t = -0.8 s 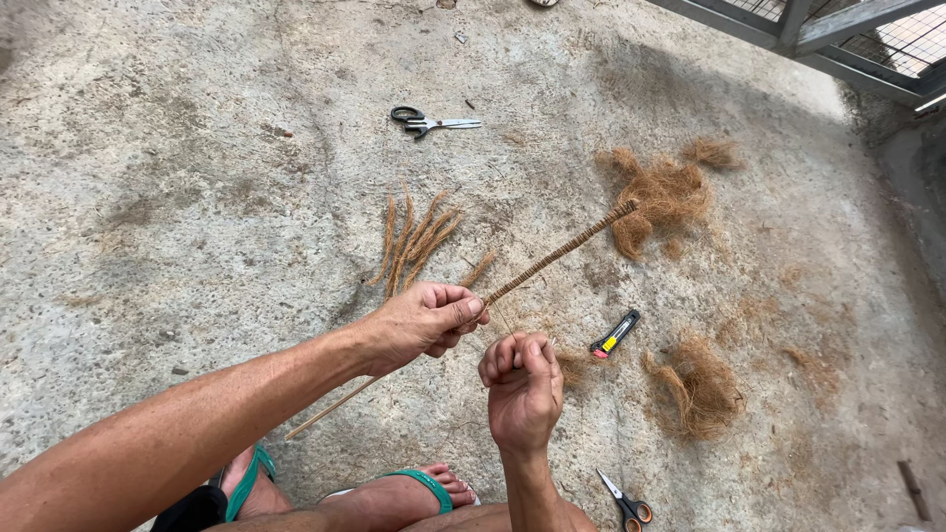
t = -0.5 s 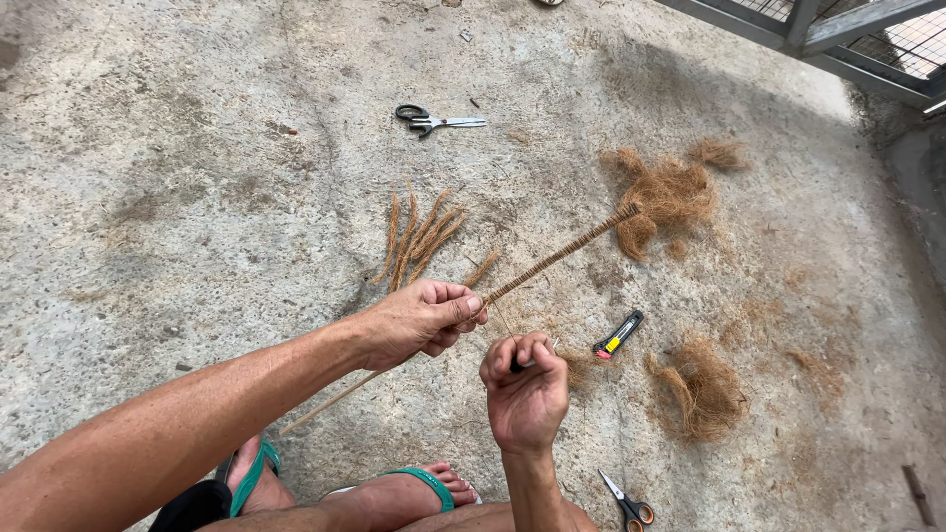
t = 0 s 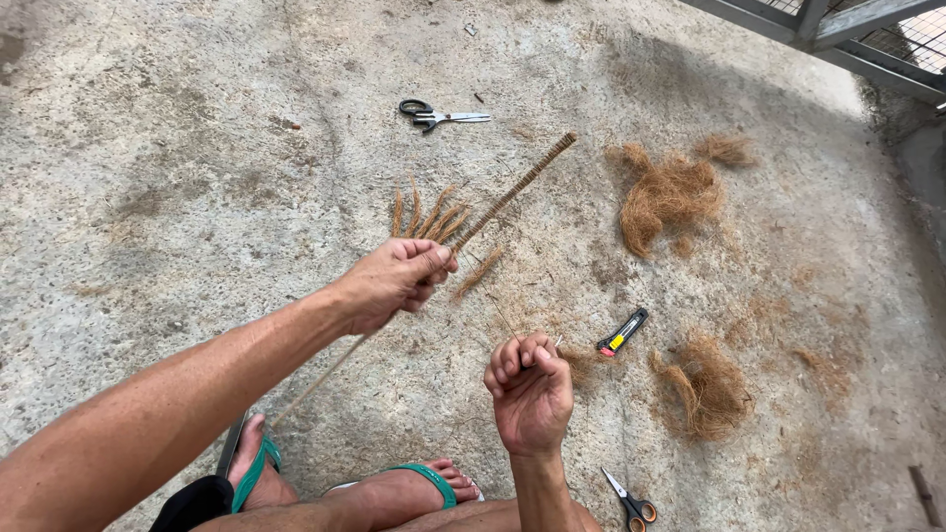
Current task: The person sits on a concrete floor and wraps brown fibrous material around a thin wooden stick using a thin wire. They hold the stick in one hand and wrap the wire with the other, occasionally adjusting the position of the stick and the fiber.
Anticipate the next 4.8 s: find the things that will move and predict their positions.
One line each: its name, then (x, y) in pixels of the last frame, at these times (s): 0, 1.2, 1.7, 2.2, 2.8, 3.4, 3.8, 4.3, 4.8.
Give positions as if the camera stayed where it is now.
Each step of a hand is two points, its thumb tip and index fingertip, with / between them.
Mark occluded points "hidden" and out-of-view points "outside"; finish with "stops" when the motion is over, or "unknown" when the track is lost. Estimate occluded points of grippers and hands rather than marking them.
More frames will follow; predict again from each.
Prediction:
thin wooden stick wrapped with brown fiber: (440, 262) (427, 287) (487, 340) (446, 325) (445, 304) (469, 341) (454, 340) (434, 324) (479, 362)
small spool of thin wire: (526, 371) (518, 414) (558, 344) (540, 404) (470, 419) (501, 373) (528, 380) (481, 412) (541, 361)
left hand: (446, 252)/(451, 273) (435, 291)/(431, 291) (494, 352)/(498, 350) (445, 334)/(446, 323) (445, 315)/(447, 309) (472, 350)/(479, 348) (457, 349)/(454, 347) (454, 336)/(446, 337) (475, 377)/(473, 373)
right hand: (542, 350)/(533, 361) (493, 370)/(492, 353) (525, 326)/(523, 319) (511, 362)/(511, 346) (434, 396)/(436, 388) (469, 365)/(463, 377) (502, 357)/(505, 354) (454, 388)/(447, 385) (505, 353)/(495, 354)

